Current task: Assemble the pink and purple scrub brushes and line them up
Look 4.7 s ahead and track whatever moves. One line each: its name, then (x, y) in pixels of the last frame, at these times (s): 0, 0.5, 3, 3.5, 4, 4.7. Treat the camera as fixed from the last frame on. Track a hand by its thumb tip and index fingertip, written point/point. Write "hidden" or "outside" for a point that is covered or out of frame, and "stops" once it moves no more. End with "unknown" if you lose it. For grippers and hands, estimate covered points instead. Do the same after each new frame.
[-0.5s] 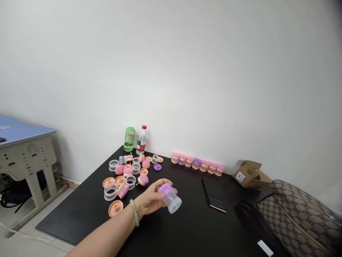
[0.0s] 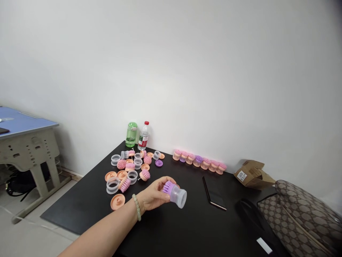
purple brush head: (169, 188) (170, 188) (173, 191) (172, 191) (171, 191) (168, 181)
clear plastic brush body: (178, 197) (180, 196) (183, 200) (183, 199) (182, 198) (177, 184)
left hand: (172, 200)/(175, 184) (174, 203)/(176, 184) (176, 209)/(178, 187) (176, 208)/(177, 186) (176, 208)/(177, 186) (174, 189)/(172, 177)

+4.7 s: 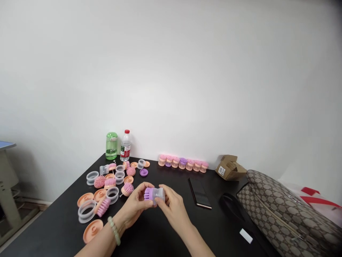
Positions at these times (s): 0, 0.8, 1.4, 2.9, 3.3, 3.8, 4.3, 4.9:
purple brush head: (149, 194) (145, 199) (147, 193) (148, 191) (147, 192) (148, 192) (128, 185) (141, 187)
clear plastic brush body: (159, 195) (153, 195) (155, 194) (156, 192) (156, 192) (157, 193) (130, 176) (150, 186)
purple round cap: (144, 172) (144, 172) (144, 172) (144, 172) (144, 172) (144, 172) (144, 172) (162, 190)
left hand: (155, 203)/(153, 189) (149, 187)/(151, 187) (153, 192)/(152, 189) (155, 198)/(152, 186) (155, 202)/(151, 187) (155, 196)/(152, 186) (127, 174)/(134, 181) (148, 189)/(144, 182)
right hand: (158, 197)/(157, 188) (153, 198)/(153, 184) (156, 198)/(155, 184) (159, 196)/(157, 184) (159, 196)/(157, 185) (162, 191)/(158, 189) (145, 178)/(149, 172) (163, 195)/(159, 182)

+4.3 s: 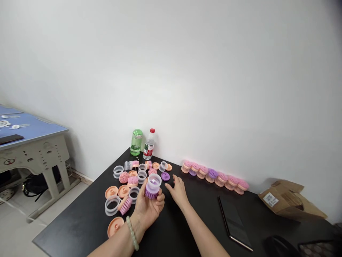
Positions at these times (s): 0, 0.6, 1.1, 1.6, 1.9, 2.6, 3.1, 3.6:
purple brush head: (151, 192) (165, 199) (175, 213) (176, 214) (178, 217) (178, 219) (178, 221) (174, 225)
clear plastic brush body: (154, 183) (175, 201) (186, 220) (188, 223) (190, 228) (190, 228) (190, 231) (183, 233)
purple round cap: (165, 176) (187, 205) (192, 225) (197, 228) (199, 233) (198, 232) (197, 234) (192, 239)
left hand: (151, 180)/(157, 190) (173, 205)/(168, 193) (184, 227)/(180, 207) (186, 231)/(182, 210) (188, 236)/(182, 214) (187, 232)/(181, 218) (188, 230)/(181, 223) (182, 214)/(178, 227)
right hand: (167, 184)/(171, 178) (187, 211)/(183, 195) (186, 232)/(189, 211) (191, 238)/(193, 213) (196, 252)/(196, 214) (193, 247)/(196, 214) (193, 246)/(193, 218) (191, 246)/(187, 225)

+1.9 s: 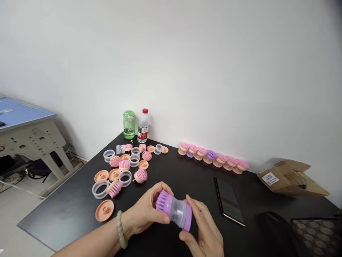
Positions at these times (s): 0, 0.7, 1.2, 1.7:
purple brush head: (164, 202) (165, 203) (165, 205) (161, 209)
clear plastic brush body: (178, 212) (177, 213) (177, 215) (170, 216)
purple round cap: (188, 217) (185, 218) (185, 218) (178, 224)
left hand: (173, 223)/(171, 197) (172, 220)/(169, 202) (175, 216)/(169, 206) (170, 199)/(167, 209)
right hand: (183, 235)/(186, 197) (179, 231)/(185, 199) (179, 230)/(182, 201) (178, 229)/(175, 209)

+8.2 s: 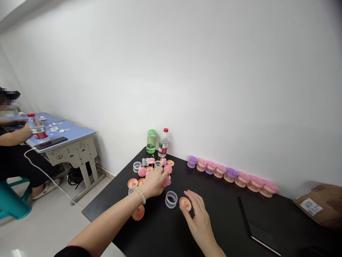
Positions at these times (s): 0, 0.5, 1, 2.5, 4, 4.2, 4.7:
pink brush head: (166, 181) (203, 198) (212, 200) (203, 206) (203, 206) (201, 208) (174, 177)
clear plastic brush body: (171, 199) (173, 199) (185, 188) (191, 203) (192, 204) (190, 208) (174, 188)
left hand: (163, 185)/(169, 179) (180, 209)/(182, 189) (183, 179)/(188, 186) (197, 209)/(193, 200) (197, 212)/(191, 202) (196, 222)/(191, 208) (181, 184)/(178, 178)
right hand: (183, 203)/(184, 192) (203, 196)/(200, 190) (208, 199)/(209, 193) (201, 211)/(204, 196) (199, 208)/(199, 199) (196, 212)/(198, 198) (187, 203)/(189, 190)

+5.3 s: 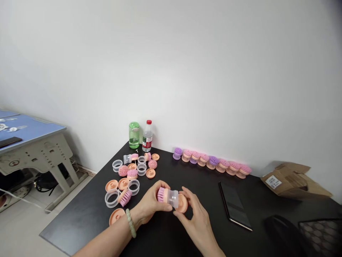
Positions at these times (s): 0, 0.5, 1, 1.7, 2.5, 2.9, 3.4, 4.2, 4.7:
pink brush head: (163, 196) (165, 199) (165, 200) (167, 199) (169, 198) (197, 191) (256, 185) (241, 174) (241, 174)
clear plastic brush body: (173, 199) (175, 203) (175, 204) (176, 203) (176, 200) (191, 193) (253, 189) (239, 179) (239, 179)
peach round cap: (182, 203) (183, 203) (182, 204) (182, 204) (178, 201) (187, 194) (250, 192) (237, 181) (237, 181)
left hand: (175, 212)/(169, 191) (177, 220)/(173, 195) (177, 221)/(174, 198) (177, 208)/(173, 202) (175, 209)/(171, 191) (171, 214)/(178, 192) (170, 213)/(182, 200) (171, 217)/(182, 205) (146, 168)/(144, 161)
right hand: (179, 208)/(182, 189) (178, 211)/(180, 193) (179, 215)/(180, 195) (178, 208)/(179, 196) (178, 207)/(173, 191) (190, 196)/(194, 184) (250, 183)/(256, 184) (227, 191)/(229, 184) (176, 215)/(169, 205)

